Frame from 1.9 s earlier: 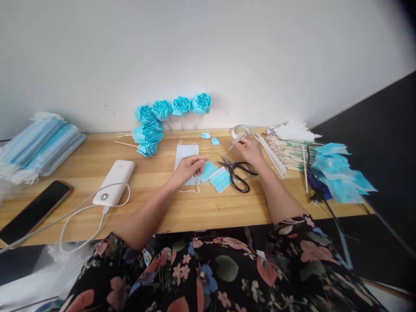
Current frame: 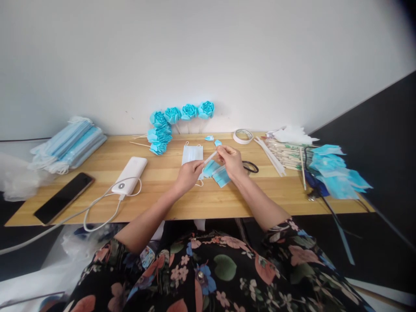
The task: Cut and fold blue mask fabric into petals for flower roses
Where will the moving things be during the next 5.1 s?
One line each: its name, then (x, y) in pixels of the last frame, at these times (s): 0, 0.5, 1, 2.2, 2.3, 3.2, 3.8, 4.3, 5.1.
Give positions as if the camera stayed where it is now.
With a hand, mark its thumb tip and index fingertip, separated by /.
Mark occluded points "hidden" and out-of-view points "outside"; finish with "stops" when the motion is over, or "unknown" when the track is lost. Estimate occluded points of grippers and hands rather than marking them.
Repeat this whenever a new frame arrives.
translucent white strip: (209, 159) (158, 130) (118, 136) (112, 145) stops
black scissors: (248, 167) (248, 167) (248, 167) (248, 167) (248, 167) (236, 169) (259, 165) (266, 165) (266, 165)
thin white tape roll: hidden hidden hidden hidden hidden hidden (239, 166) (234, 163) (216, 147)
pale face mask with ear loops: (192, 158) (192, 158) (192, 158) (192, 158) (192, 158) (184, 162) (174, 171) stops
blue fabric piece: (210, 169) (210, 169) (210, 169) (210, 169) (210, 169) (210, 169) (214, 166) (207, 162) (200, 161)
blue fabric piece with white edge: (222, 176) (222, 176) (222, 176) (222, 176) (222, 176) (222, 176) (228, 173) (220, 170) (197, 171)
left hand: (204, 165)/(205, 171) (151, 144)/(155, 148) (115, 144)/(113, 146) (122, 141)/(113, 143) (124, 133)/(112, 132) (195, 174)/(200, 169) (221, 184)/(225, 180) (217, 179)/(216, 175) (200, 149)/(201, 144)
right hand: (217, 146)/(215, 150) (234, 150)/(229, 150) (237, 155)/(233, 158) (244, 151)/(239, 156) (246, 150)/(241, 158) (238, 175)/(234, 162) (258, 168)/(261, 157) (236, 169)/(234, 171) (226, 141)/(224, 137)

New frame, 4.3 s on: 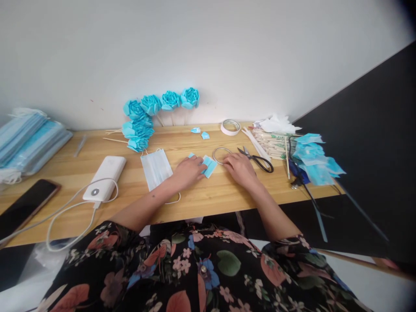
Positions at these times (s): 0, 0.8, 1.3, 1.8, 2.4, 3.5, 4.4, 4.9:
black scissors: (256, 159) (256, 159) (256, 159) (256, 159) (256, 159) (256, 159) (256, 151) (223, 170)
thin white tape roll: (222, 156) (202, 141) (201, 154) (202, 152) (201, 153) (198, 148) (195, 143) (194, 144)
blue fabric piece: (193, 158) (182, 161) stops
blue fabric piece with white edge: (208, 166) (182, 173) stops
left hand: (205, 175)/(204, 171) (185, 145)/(186, 138) (194, 151)/(196, 158) (193, 154)/(194, 163) (192, 155)/(194, 161) (190, 151)/(192, 157) (188, 148)/(192, 155) (185, 147)/(193, 155)
right hand: (224, 163)/(222, 164) (212, 135)/(210, 130) (204, 147)/(200, 138) (209, 143)/(210, 151) (207, 144)/(209, 154) (220, 141)/(216, 142) (252, 157)/(247, 146) (229, 167)/(214, 172)

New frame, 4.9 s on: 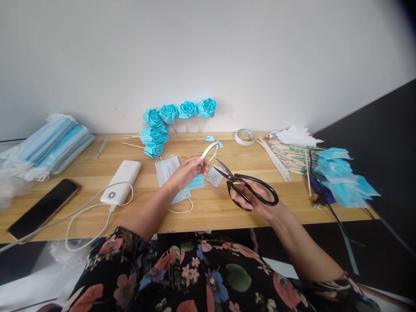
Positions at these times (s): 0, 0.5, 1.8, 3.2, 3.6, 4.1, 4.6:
black scissors: (242, 185) (233, 183) (224, 182) (227, 184) (231, 186) stops
thin white tape roll: (210, 153) (212, 154) (213, 155) (216, 156) (211, 153) (216, 156) (217, 158)
left hand: (203, 157)/(209, 165) (205, 161)/(212, 168) (206, 168)/(215, 170) (208, 163)/(211, 170) (206, 159)/(208, 169) (209, 164)/(212, 173) (210, 168)/(214, 176)
right hand: (249, 182)/(231, 185) (240, 184)/(218, 183) (235, 185)/(210, 179) (223, 189)/(211, 186) (230, 187)/(217, 185) (230, 182)/(218, 182) (230, 181)/(215, 181)

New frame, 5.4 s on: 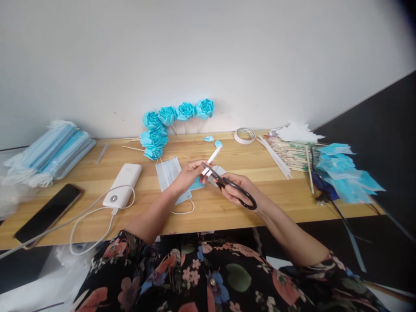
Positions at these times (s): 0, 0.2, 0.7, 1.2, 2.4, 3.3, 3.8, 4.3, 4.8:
black scissors: (228, 185) (223, 191) (234, 186) stops
right hand: (221, 188)/(214, 186) (219, 197)/(210, 190) (233, 185)/(221, 186) (233, 182)/(220, 185) (235, 181)/(222, 183) (232, 185)/(221, 187) (230, 185)/(221, 186) stops

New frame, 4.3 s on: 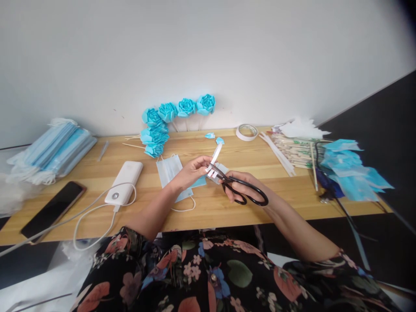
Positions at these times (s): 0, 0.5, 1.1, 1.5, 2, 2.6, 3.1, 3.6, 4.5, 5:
black scissors: (234, 184) (235, 183) (226, 193) (235, 188) (234, 185) (233, 182) (234, 182) (228, 209) (298, 189) (249, 178)
thin white tape roll: (216, 153) (217, 152) (215, 152) (215, 152) (215, 154) (215, 153) (217, 153) (213, 155) (240, 155) (253, 155)
left hand: (210, 169)/(215, 164) (210, 167)/(214, 164) (209, 159)/(210, 165) (206, 157)/(208, 166) (207, 163)/(211, 166) (207, 163)/(210, 167) (209, 164)/(209, 169) (208, 158)/(209, 167) unknown
right hand: (230, 184)/(221, 184) (229, 183)/(222, 184) (220, 200)/(214, 191) (238, 192)/(220, 188) (233, 186)/(220, 186) (229, 183)/(218, 182) (232, 182)/(220, 183) (221, 220)/(214, 209) (302, 186)/(288, 184) (252, 174)/(251, 180)

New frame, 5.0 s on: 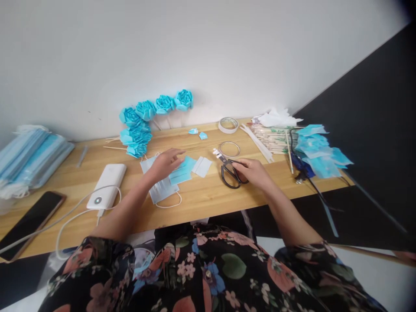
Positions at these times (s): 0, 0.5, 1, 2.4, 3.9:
pale face mask with ear loops: (160, 182) (160, 182) (160, 182) (150, 187) (150, 180)
blue fabric piece with white edge: (180, 175) (180, 175) (180, 175) (178, 178) (195, 176)
left hand: (183, 158)/(185, 152) (169, 161)/(173, 158) (166, 161)/(171, 159) (166, 166)/(169, 163) (188, 158)/(187, 148)
right hand: (233, 164)/(234, 170) (232, 155)/(230, 155) (228, 158)/(225, 156) (189, 171)/(186, 169) (196, 152)/(196, 154)

